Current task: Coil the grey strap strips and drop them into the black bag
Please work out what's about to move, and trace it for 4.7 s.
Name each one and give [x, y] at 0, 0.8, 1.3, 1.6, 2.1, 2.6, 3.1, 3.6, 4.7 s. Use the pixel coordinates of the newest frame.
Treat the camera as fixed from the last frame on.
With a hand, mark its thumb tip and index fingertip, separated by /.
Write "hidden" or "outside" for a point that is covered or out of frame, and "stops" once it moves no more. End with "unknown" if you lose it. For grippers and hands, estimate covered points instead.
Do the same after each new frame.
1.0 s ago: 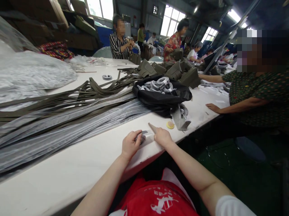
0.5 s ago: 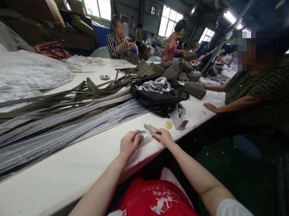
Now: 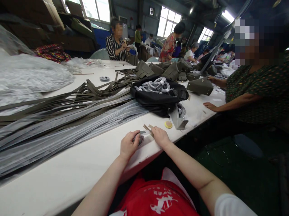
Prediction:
grey strap strip: [140, 139] [141, 138] [141, 138] [141, 139] [141, 139] [141, 138] [141, 138] [139, 139] [150, 135]
tan paper strip: [148, 130] [150, 138] [150, 138] [150, 138] [150, 138] [150, 137] [149, 137] [158, 120] [155, 134]
left hand: [139, 136]/[139, 132] [139, 136]/[140, 132] [139, 135]/[140, 132] [139, 135]/[140, 132] [139, 136]/[140, 132] [139, 136]/[140, 132] [139, 136]/[140, 133] [137, 135]/[138, 131] [150, 137]/[148, 130]
right hand: [154, 132]/[152, 131] [152, 141]/[151, 137] [153, 140]/[152, 142] [153, 140]/[153, 141] [153, 140]/[153, 142] [153, 139]/[153, 141] [154, 138]/[152, 134] [160, 126]/[158, 124] [150, 136]/[150, 138]

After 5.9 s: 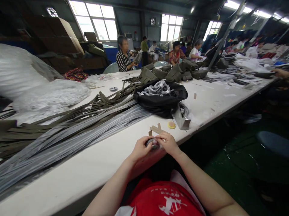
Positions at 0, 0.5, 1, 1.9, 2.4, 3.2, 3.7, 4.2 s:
left hand: [152, 142]/[155, 138] [155, 143]/[152, 130] [156, 144]/[156, 135] [154, 141]/[155, 140] [155, 142]/[155, 140] [156, 142]/[154, 137] [155, 142]/[155, 137] [153, 139]/[155, 141]
right hand: [157, 137]/[154, 139] [156, 139]/[156, 140] [155, 140]/[156, 141] [166, 133]/[163, 126] [187, 117]/[185, 119] [164, 139]/[164, 142] [155, 144]/[157, 147] [154, 148]/[154, 152]

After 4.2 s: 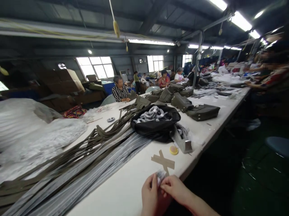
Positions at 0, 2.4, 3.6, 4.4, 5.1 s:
grey strap strip: hidden [105, 155] [158, 187] [164, 172] [163, 190]
left hand: [157, 175]/[160, 177] [114, 154]/[112, 153] [146, 166]/[161, 175] [176, 183]/[181, 190] [153, 170]/[157, 177]

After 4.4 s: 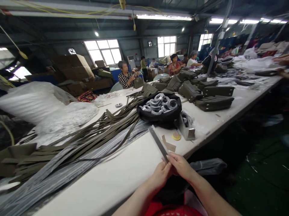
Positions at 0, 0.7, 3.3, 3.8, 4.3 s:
grey strap strip: [163, 151] [162, 165] [171, 151] [153, 160] [157, 157]
left hand: [174, 161]/[178, 167] [154, 148]/[157, 154] [168, 158]/[174, 169] [152, 149]/[154, 144] [155, 151]/[159, 157]
right hand: [167, 155]/[162, 158] [174, 167]/[182, 177] [177, 147]/[176, 149] [166, 180]/[166, 194] [157, 181]/[154, 181]

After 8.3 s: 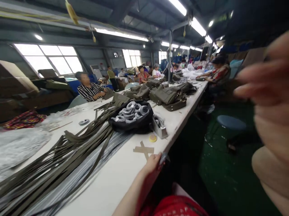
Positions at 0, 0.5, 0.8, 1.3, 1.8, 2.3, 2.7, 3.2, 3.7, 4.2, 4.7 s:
grey strap strip: [163, 158] [162, 153] [159, 149] [155, 145] [140, 141] [157, 151] [153, 153] [154, 180] [132, 165] [131, 166] [126, 158]
tan paper strip: [144, 150] [144, 150] [144, 150] [144, 150] [144, 150] [144, 150] [144, 150] [144, 150] [144, 150] [139, 149] [134, 165]
small stack of tan paper strips: [144, 150] [144, 150] [144, 150] [144, 150] [144, 150] [144, 150] [144, 150] [144, 150] [137, 149] [134, 148] [133, 147]
left hand: [161, 150]/[163, 163] [158, 147]/[162, 159] [152, 141]/[161, 154] [154, 146]/[154, 151] [138, 133]/[143, 133] [155, 148]/[155, 160] [144, 142]/[155, 153] [153, 162]/[155, 165] [132, 163]/[134, 160] [129, 167]/[131, 165] [119, 155]/[122, 154]

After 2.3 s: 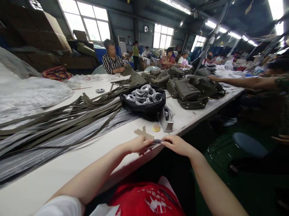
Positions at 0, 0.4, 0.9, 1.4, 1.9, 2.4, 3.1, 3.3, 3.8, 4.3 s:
grey strap strip: [156, 143] [151, 143] [143, 166] [128, 144] [127, 145] [125, 136] [138, 135] [140, 134] [138, 136] [146, 151]
tan paper strip: [144, 132] [144, 132] [144, 132] [144, 132] [138, 133] [129, 145] [138, 142] [138, 140] [136, 143] [145, 141]
small stack of tan paper strips: [144, 134] [144, 134] [144, 134] [136, 132] stops
left hand: [155, 139]/[151, 150] [146, 129]/[153, 144] [148, 151]/[150, 154] [129, 142]/[131, 141] [126, 145]/[128, 144] [120, 131]/[123, 131] [135, 133]/[137, 131] [135, 132]/[138, 130] [134, 129]/[136, 131] [146, 140]/[148, 142]
right hand: [161, 142]/[161, 145] [156, 141]/[149, 146] [142, 160]/[145, 163] [142, 134]/[143, 134] [144, 136]/[142, 135] [133, 144]/[137, 146] [136, 137]/[137, 143] [137, 137]/[139, 142] [137, 150]/[136, 139] [147, 137]/[146, 139]

